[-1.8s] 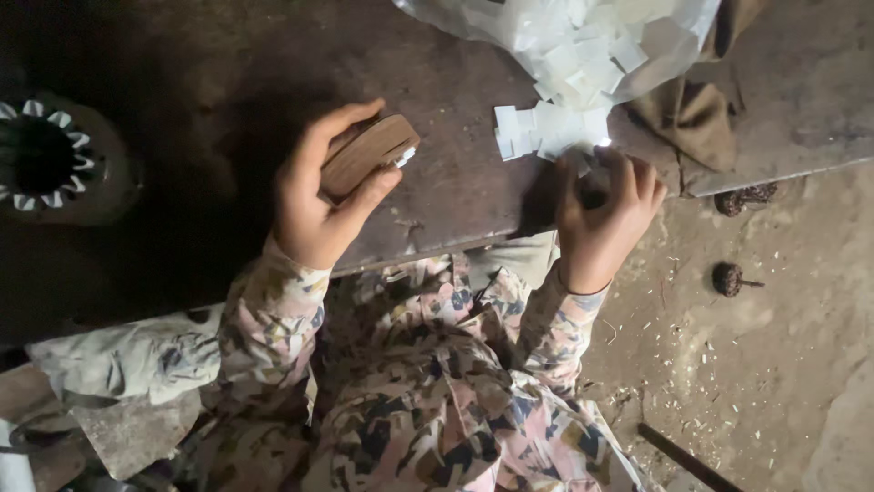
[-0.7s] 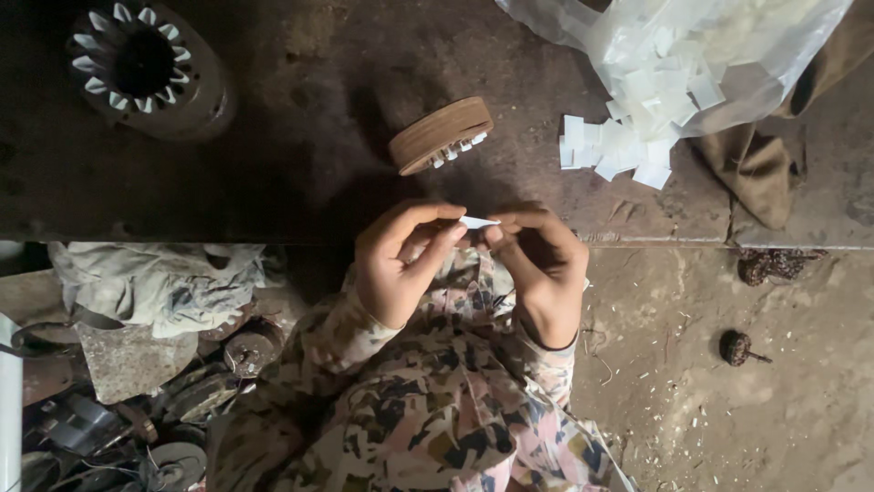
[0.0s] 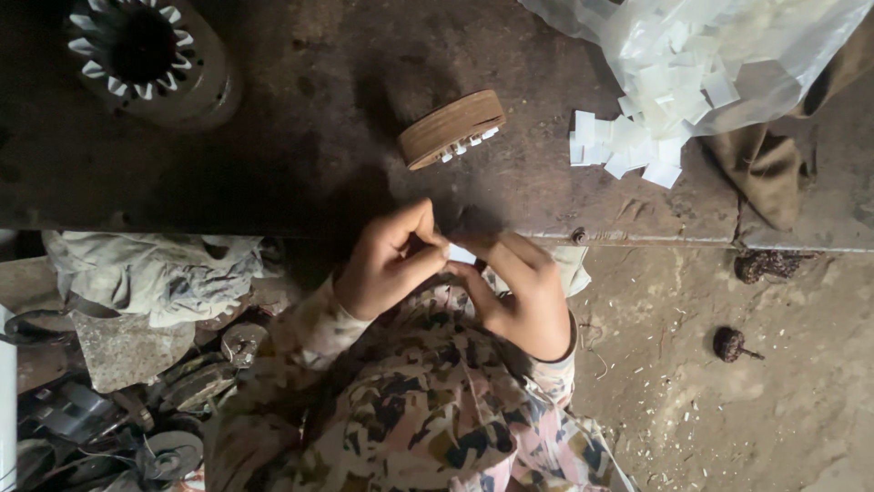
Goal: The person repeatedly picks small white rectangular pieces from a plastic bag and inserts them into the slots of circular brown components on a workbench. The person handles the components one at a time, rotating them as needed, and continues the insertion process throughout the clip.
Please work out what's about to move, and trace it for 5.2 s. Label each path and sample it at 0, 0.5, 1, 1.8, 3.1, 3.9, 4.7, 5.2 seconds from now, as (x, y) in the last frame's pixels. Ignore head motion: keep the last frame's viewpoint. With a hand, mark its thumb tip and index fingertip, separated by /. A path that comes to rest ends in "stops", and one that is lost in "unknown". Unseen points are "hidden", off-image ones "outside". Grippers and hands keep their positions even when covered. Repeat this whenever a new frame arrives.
brown slotted ring (stator core): (452, 130) (452, 130) (473, 123) (416, 119) (434, 146) (482, 155) (499, 150) (499, 150)
small white rectangular piece: (462, 254) (458, 220) (455, 189) hidden hidden hidden hidden hidden
small white rectangular piece: hidden hidden hidden hidden hidden (669, 178) (524, 203) (456, 184)
left hand: (445, 248)/(424, 249) (465, 246)/(447, 248) (511, 130)/(506, 85) (434, 124)/(425, 104) (465, 162)/(455, 118) (492, 178)/(505, 112) (503, 185)/(497, 141) (429, 148)/(430, 131)
right hand: (463, 269)/(466, 237) (467, 265)/(476, 252) (451, 196)/(465, 184) (440, 184)/(441, 166) (452, 165)/(475, 119) (653, 186)/(702, 172) (546, 223)/(558, 212) (534, 231)/(537, 216)

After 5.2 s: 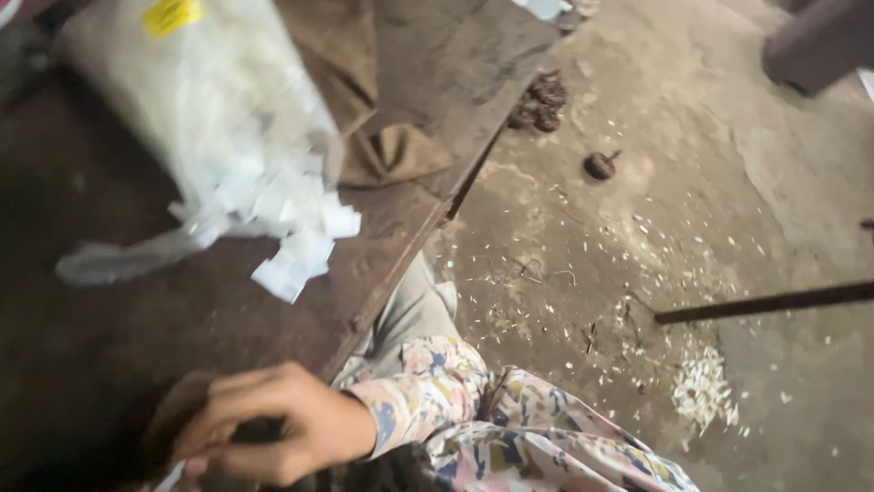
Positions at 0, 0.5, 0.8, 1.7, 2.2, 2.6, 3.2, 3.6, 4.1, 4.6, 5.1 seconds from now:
brown slotted ring (stator core): (182, 407) (182, 407) (182, 407) (140, 465) (149, 438) (147, 441) (180, 411) (221, 375) (174, 391) (173, 396) (185, 397)
small white rectangular piece: (171, 478) (170, 467) (174, 463) (210, 413) (222, 420) (210, 421) hidden hidden hidden (224, 408) hidden
right hand: (211, 465)/(199, 457) (209, 460)/(188, 452) (226, 454)/(206, 454) (225, 426)/(222, 408) (235, 422)/(232, 409) (223, 424)/(213, 409) (245, 408)/(231, 401) (261, 411)/(243, 395) (249, 408)/(221, 406) (239, 398)/(231, 390) (246, 387)/(240, 376)

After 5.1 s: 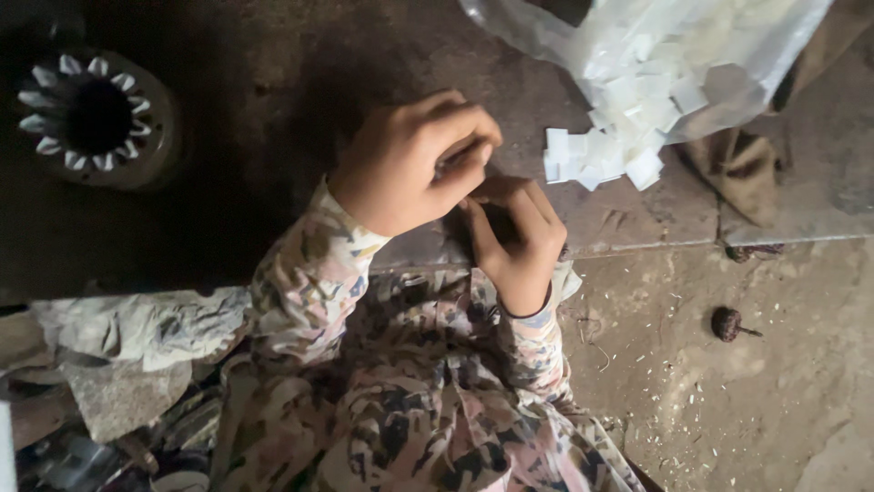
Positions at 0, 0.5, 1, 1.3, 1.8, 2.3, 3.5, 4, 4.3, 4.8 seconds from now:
brown slotted ring (stator core): (456, 157) (475, 180) (469, 181) (469, 190) (448, 156) stops
small white rectangular piece: hidden (656, 159) (665, 165) (677, 162) (515, 140) (502, 133) (515, 126) (494, 128) (480, 130) (494, 128)
left hand: (488, 148)/(488, 142) (505, 177)/(513, 164) (502, 180)/(513, 162) (512, 185)/(511, 168) (497, 162)/(492, 108) (483, 136)/(474, 104) (483, 128)/(493, 101) (467, 130)/(449, 120) (459, 133)/(443, 119) (444, 140)/(433, 136)
right hand: (478, 199)/(492, 189) (646, 165)/(679, 152) (679, 174)/(691, 167) (678, 181)/(689, 172) (536, 164)/(564, 139) (523, 161)/(535, 151) (538, 144)/(549, 153) (520, 144)/(529, 147) (489, 147)/(511, 122) (466, 167)/(476, 143)

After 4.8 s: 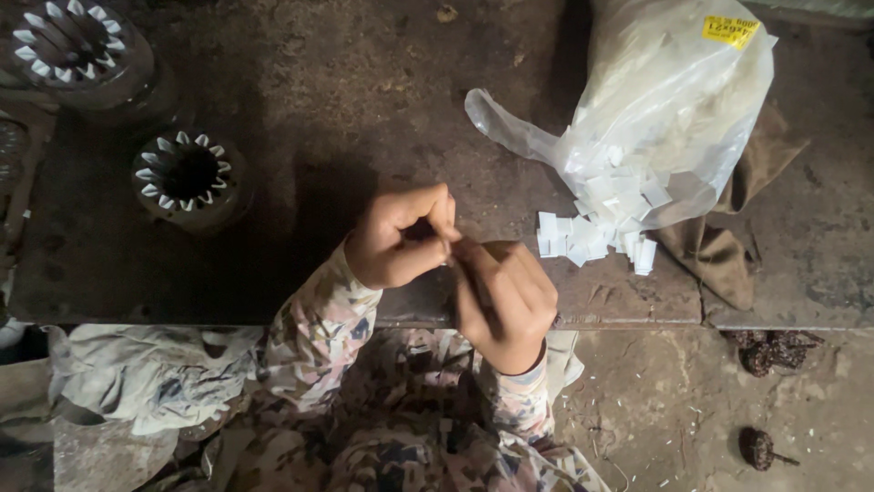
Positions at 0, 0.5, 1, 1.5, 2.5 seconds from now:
brown slotted ring (stator core): (426, 239) (417, 239) (392, 233) (408, 238) (406, 233)
small white rectangular piece: (486, 237) (496, 238) (417, 258) hidden hidden
left hand: (450, 243)/(442, 240) (444, 213)/(440, 205) (407, 205)/(397, 192) (426, 226)/(432, 213) (419, 211)/(425, 205)
right hand: (466, 262)/(473, 243) (494, 254)/(506, 241) (424, 271)/(428, 262) (432, 276)/(428, 259) (434, 271)/(440, 256)

